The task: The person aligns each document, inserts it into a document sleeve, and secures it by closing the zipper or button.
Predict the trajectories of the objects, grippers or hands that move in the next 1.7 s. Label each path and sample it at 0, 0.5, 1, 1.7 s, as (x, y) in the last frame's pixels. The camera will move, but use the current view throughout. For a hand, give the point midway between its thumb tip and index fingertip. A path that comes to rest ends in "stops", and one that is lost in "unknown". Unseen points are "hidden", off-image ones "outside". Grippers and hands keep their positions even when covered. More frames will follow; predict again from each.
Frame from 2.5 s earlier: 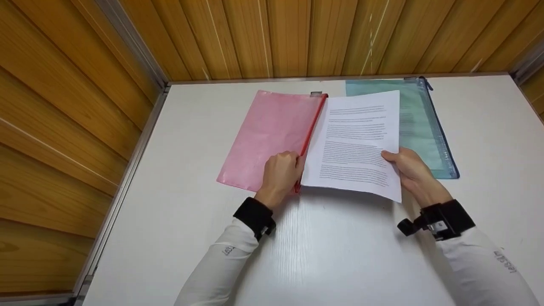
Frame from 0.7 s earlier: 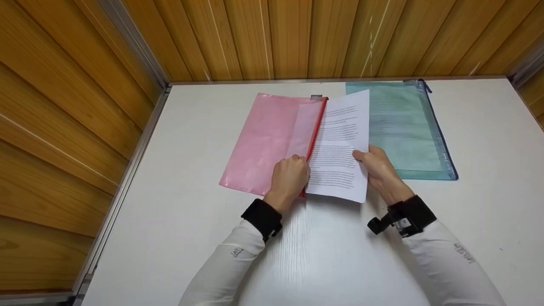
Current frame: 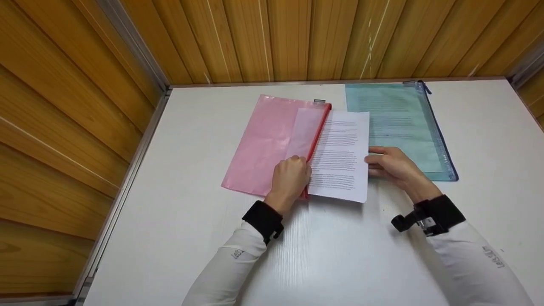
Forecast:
white printed document: hidden (321, 149) (306, 148) (293, 147)

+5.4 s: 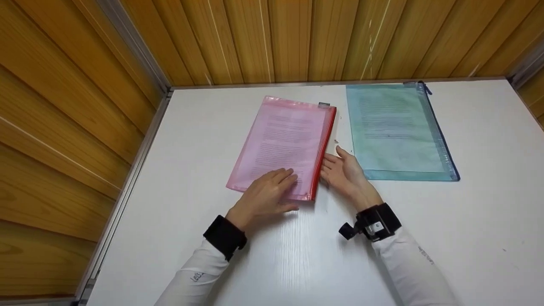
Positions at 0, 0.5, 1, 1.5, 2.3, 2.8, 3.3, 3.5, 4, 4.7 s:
white printed document: (282, 147) (282, 147) (283, 144) (283, 141) (285, 140) (285, 141) (284, 141) (283, 141) (283, 144) (293, 146)
left hand: (302, 196) (312, 192) (308, 183) (305, 174) (307, 172) (306, 176) (306, 178) (307, 180) (306, 183) (302, 184)
right hand: (333, 154) (332, 154) (332, 158) (328, 165) (319, 179) (323, 180) (323, 177) (323, 177) (322, 179) (334, 169)

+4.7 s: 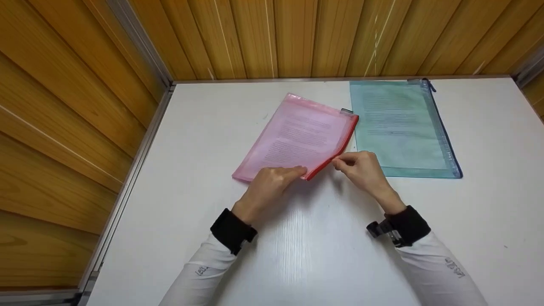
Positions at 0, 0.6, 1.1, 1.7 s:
white printed document: (297, 141) (305, 139) stops
pink document sleeve with red zipper: (297, 140) (306, 138) stops
left hand: (305, 179) (290, 174) (280, 168) (267, 163)
right hand: (337, 165) (352, 156) (370, 153) (392, 150)

